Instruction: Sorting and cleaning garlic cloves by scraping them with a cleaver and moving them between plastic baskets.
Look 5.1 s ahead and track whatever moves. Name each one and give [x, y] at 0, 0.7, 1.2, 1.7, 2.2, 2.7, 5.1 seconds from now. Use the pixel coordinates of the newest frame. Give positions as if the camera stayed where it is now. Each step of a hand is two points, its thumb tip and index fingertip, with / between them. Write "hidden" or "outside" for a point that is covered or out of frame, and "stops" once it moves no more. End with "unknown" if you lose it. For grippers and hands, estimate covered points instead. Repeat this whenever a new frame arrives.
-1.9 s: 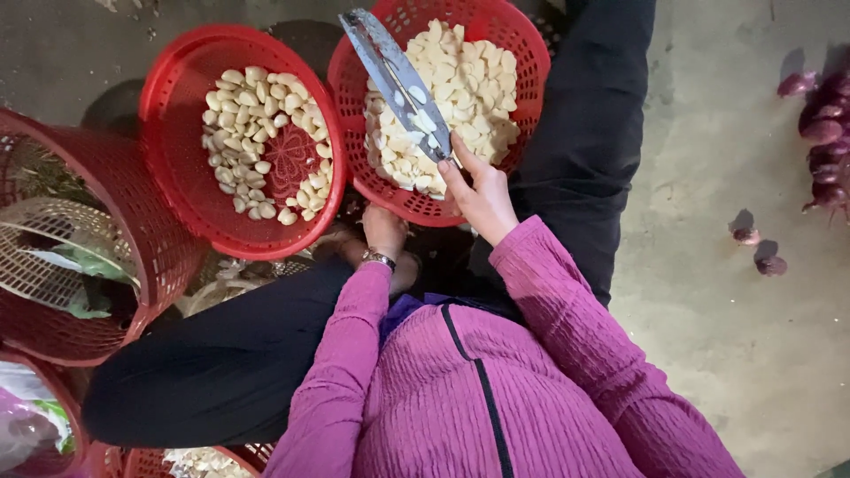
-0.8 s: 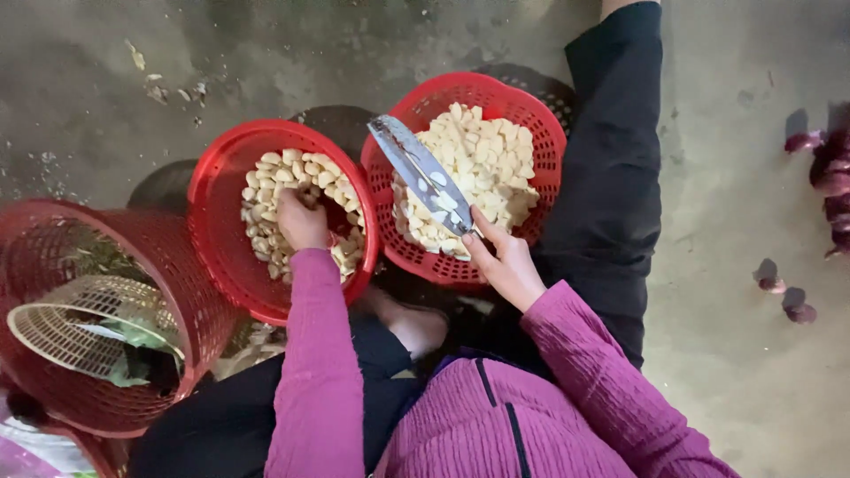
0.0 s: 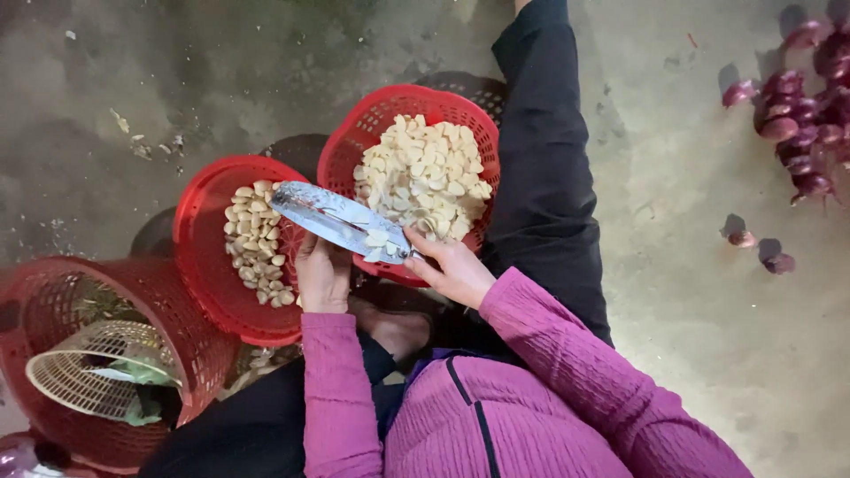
metal slicing knife with orange handle: [345, 223] [344, 207] [353, 171] [360, 167] [387, 196] [384, 204] [358, 151]
left hand: [328, 227]/[321, 218] [322, 204]/[308, 193] [345, 189]/[349, 177] [329, 165]/[354, 158] [375, 194]/[370, 189] [373, 191]/[370, 199] unknown
right hand: [410, 264]/[403, 232] [411, 251]/[406, 223] [417, 217]/[414, 187] [423, 209]/[420, 178] [443, 234]/[440, 206] [434, 241]/[436, 210] outside

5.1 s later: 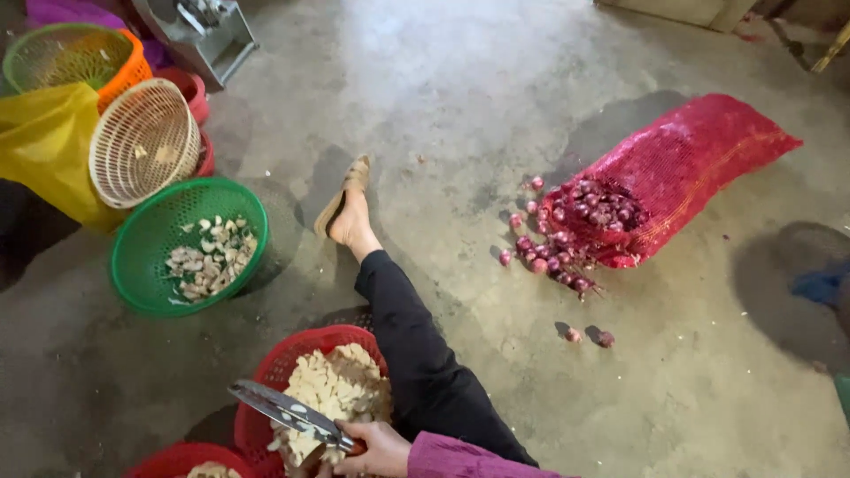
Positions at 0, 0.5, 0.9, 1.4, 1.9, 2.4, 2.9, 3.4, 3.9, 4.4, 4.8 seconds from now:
metal slicing knife with orange handle: [292, 414] [310, 431] [300, 441] [306, 455] [310, 451] [309, 470] [312, 462] outside [312, 467] outside outside
peeled garlic clove: hidden hidden [294, 470] outside hidden hidden hidden hidden hidden hidden hidden
right hand: [367, 154]/[355, 179] [369, 180]/[342, 178] [365, 474]/[354, 447] outside/[359, 463] outside/[363, 457] outside/[365, 470] outside/[364, 463] outside/[361, 477] outside/[364, 466] stops

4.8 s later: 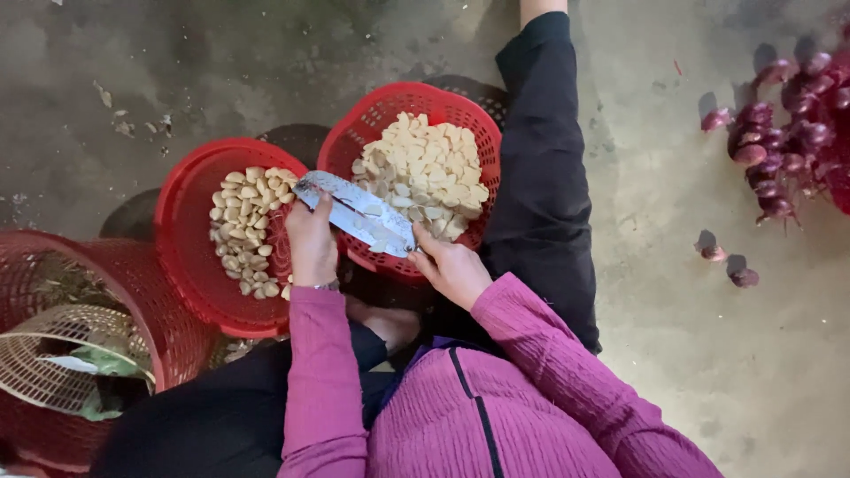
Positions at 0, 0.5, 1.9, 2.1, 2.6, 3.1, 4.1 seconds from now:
metal slicing knife with orange handle: [356, 214] [389, 179] [357, 199] [365, 185] [363, 194] [360, 198] [356, 210]
left hand: [330, 198]/[319, 191] [291, 210]/[286, 207] [342, 214]/[337, 206] [353, 215]/[347, 209] [351, 211]/[344, 202] [329, 195]/[334, 197] [338, 194]/[318, 186]
right hand: [416, 260]/[415, 228] [427, 238]/[433, 218] [414, 255]/[410, 225] [416, 247]/[413, 217] [417, 250]/[413, 222] [413, 248]/[415, 217] [411, 256]/[412, 221]

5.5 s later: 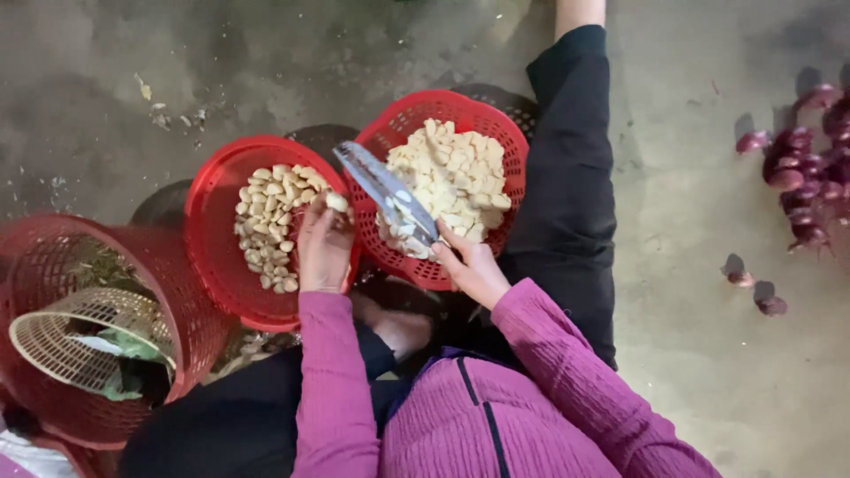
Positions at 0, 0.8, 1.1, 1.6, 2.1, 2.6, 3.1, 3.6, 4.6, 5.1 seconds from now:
metal slicing knife with orange handle: [390, 195] [384, 194] [388, 190] [381, 203] [376, 212] [385, 203] [382, 208] [379, 211] [396, 200] [382, 198]
left hand: [327, 210]/[322, 194] [384, 231]/[379, 217] [381, 222]/[375, 206] [369, 220]/[358, 206] [375, 218]/[367, 202] [366, 206]/[355, 204] [362, 195]/[346, 193] [361, 197]/[346, 188] [317, 213]/[307, 206] [369, 224]/[364, 214]

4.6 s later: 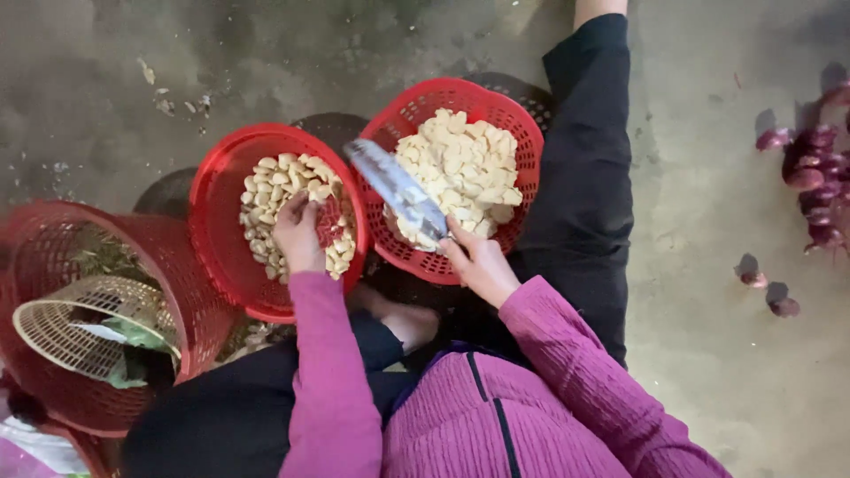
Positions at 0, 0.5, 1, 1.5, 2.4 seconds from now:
metal slicing knife with orange handle: [400, 191] [379, 190] [381, 198] stops
left hand: [317, 202]/[307, 195] [371, 214]/[366, 205] [370, 205]/[364, 193] [363, 204]/[356, 194] [367, 192]/[358, 199]

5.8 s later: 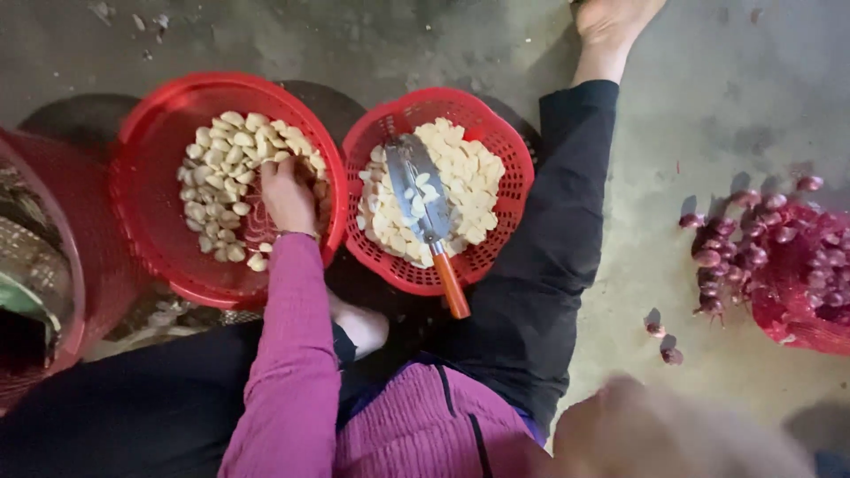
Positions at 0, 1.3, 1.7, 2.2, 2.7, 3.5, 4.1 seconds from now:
metal slicing knife with orange handle: [418, 190] [377, 172] [388, 167] [378, 177] [368, 188] [368, 190] [420, 215]
left hand: [294, 169]/[301, 162] [352, 194]/[349, 180] [366, 190]/[365, 180] [352, 159]/[362, 166] [354, 150]/[348, 144] [352, 167]/[324, 156] [349, 183]/[355, 172]

